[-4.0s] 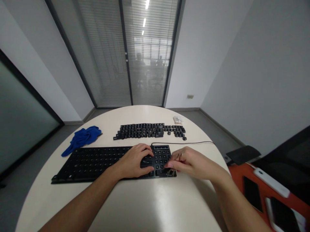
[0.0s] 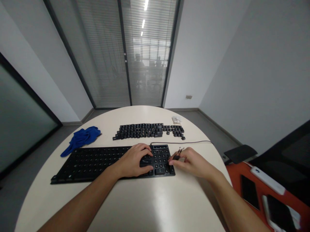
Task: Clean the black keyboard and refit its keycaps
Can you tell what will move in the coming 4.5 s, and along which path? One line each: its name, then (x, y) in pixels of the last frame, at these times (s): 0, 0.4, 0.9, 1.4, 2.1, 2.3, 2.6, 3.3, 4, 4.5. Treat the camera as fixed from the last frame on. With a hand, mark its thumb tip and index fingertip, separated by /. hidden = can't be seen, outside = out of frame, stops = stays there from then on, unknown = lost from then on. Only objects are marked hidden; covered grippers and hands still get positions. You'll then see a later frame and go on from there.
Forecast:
wire keycap puller: (175, 155) (175, 155) (178, 149) (175, 147) (173, 149) (173, 152) (173, 153) (181, 151) (168, 163) (200, 137)
long black keycap: (171, 169) (171, 169) (172, 164) (169, 154) (159, 155) (157, 156) (156, 155) (158, 149) (156, 157) (189, 133)
left hand: (151, 168)/(153, 157) (151, 168)/(152, 157) (151, 168)/(152, 158) (153, 163)/(154, 155) (158, 160)/(159, 152) (158, 162)/(160, 153) (158, 161)/(159, 151) (154, 151)/(153, 145) (157, 158)/(155, 148) (153, 160)/(155, 148)

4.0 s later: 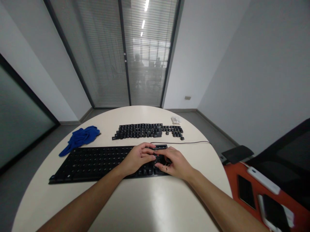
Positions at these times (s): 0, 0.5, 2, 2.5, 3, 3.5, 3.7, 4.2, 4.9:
wire keycap puller: (168, 162) (199, 137) (195, 137) (180, 140) (172, 155) (171, 156) (170, 158) (171, 162) (163, 167)
long black keycap: (156, 157) (188, 133) (184, 136) stops
left hand: (156, 157)/(155, 148) (153, 160)/(155, 148) (153, 161)/(156, 151) (150, 163)/(157, 152) stops
right hand: (156, 165)/(154, 153) (188, 137)/(190, 131) (187, 137)/(186, 136) (173, 132)/(167, 141) (164, 156)/(167, 155) (165, 161)/(167, 159) (165, 167)/(165, 164) (165, 174)/(163, 171) (153, 177)/(152, 174)

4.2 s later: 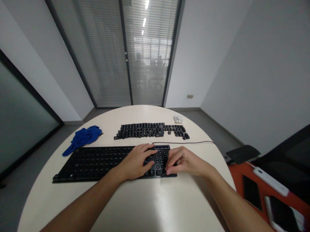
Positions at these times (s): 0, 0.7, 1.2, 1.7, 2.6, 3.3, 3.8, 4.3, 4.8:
wire keycap puller: (173, 163) (166, 168) (166, 166) (168, 162) (174, 151) (168, 152) (171, 152) (179, 145) (184, 138)
long black keycap: (161, 172) (161, 172) (161, 172) (161, 172) (165, 164) (157, 156) (158, 151) (167, 143) (178, 138)
left hand: (153, 162)/(158, 152) (152, 162)/(158, 152) (152, 163)/(159, 153) (153, 164)/(159, 153) (157, 174)/(163, 158) (154, 161)/(156, 158) (153, 154)/(153, 153) (154, 159)/(157, 150) (153, 159)/(157, 150)
right hand: (167, 175)/(166, 172) (155, 178)/(154, 175) (159, 168)/(159, 172) (162, 166)/(161, 169) (165, 155)/(166, 160) (159, 151)/(159, 156) (164, 150)/(162, 153) (171, 146)/(169, 142) (180, 139)/(181, 136)

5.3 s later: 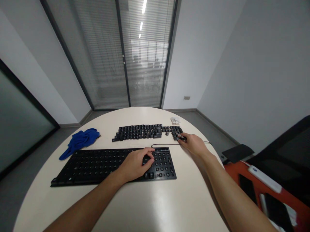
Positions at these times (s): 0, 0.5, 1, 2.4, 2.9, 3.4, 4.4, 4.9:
black keyboard: (118, 166) (118, 166) (119, 169) (167, 167) (168, 165) (172, 165) stops
wire keycap puller: (182, 138) (182, 138) (166, 154) (147, 141) (129, 163) (130, 166) (130, 166) (132, 170)
small black keycap: (55, 182) (55, 182) (51, 188) (112, 185) (110, 182) (115, 182) stops
left hand: (152, 160)/(156, 152) (150, 160)/(155, 153) (142, 155)/(147, 147) (120, 165)/(128, 152) (120, 164)/(124, 157) (123, 163)/(126, 157) stops
right hand: (179, 139)/(180, 136) (177, 140)/(177, 138) (159, 157)/(161, 151) (134, 147)/(139, 154) (121, 167)/(123, 171) (122, 172)/(123, 174) (121, 177)/(121, 177) (122, 181)/(120, 182)

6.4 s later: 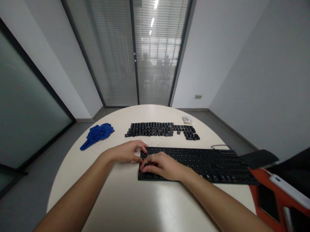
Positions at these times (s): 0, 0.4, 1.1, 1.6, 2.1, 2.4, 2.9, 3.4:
wire keycap puller: (149, 160) (152, 154) (164, 141) (163, 143) (161, 148) (161, 147) (166, 144) (165, 145)
small black keycap: (142, 175) (142, 175) (151, 148) (149, 149) (147, 148) (140, 141) (129, 142) (128, 139)
left hand: (141, 162)/(147, 155) (138, 177)/(148, 155) (151, 151)/(152, 146) (150, 149)/(152, 146) (146, 144)/(148, 142) (140, 140)/(140, 136) (128, 142)/(130, 140) (125, 140)/(128, 138)
right hand: (143, 170)/(140, 171) (145, 163)/(143, 166) (158, 141)/(156, 141) (155, 145)/(152, 144) (152, 150)/(149, 149) (154, 150)/(151, 149) (158, 146)/(156, 145) (157, 148)/(154, 147)

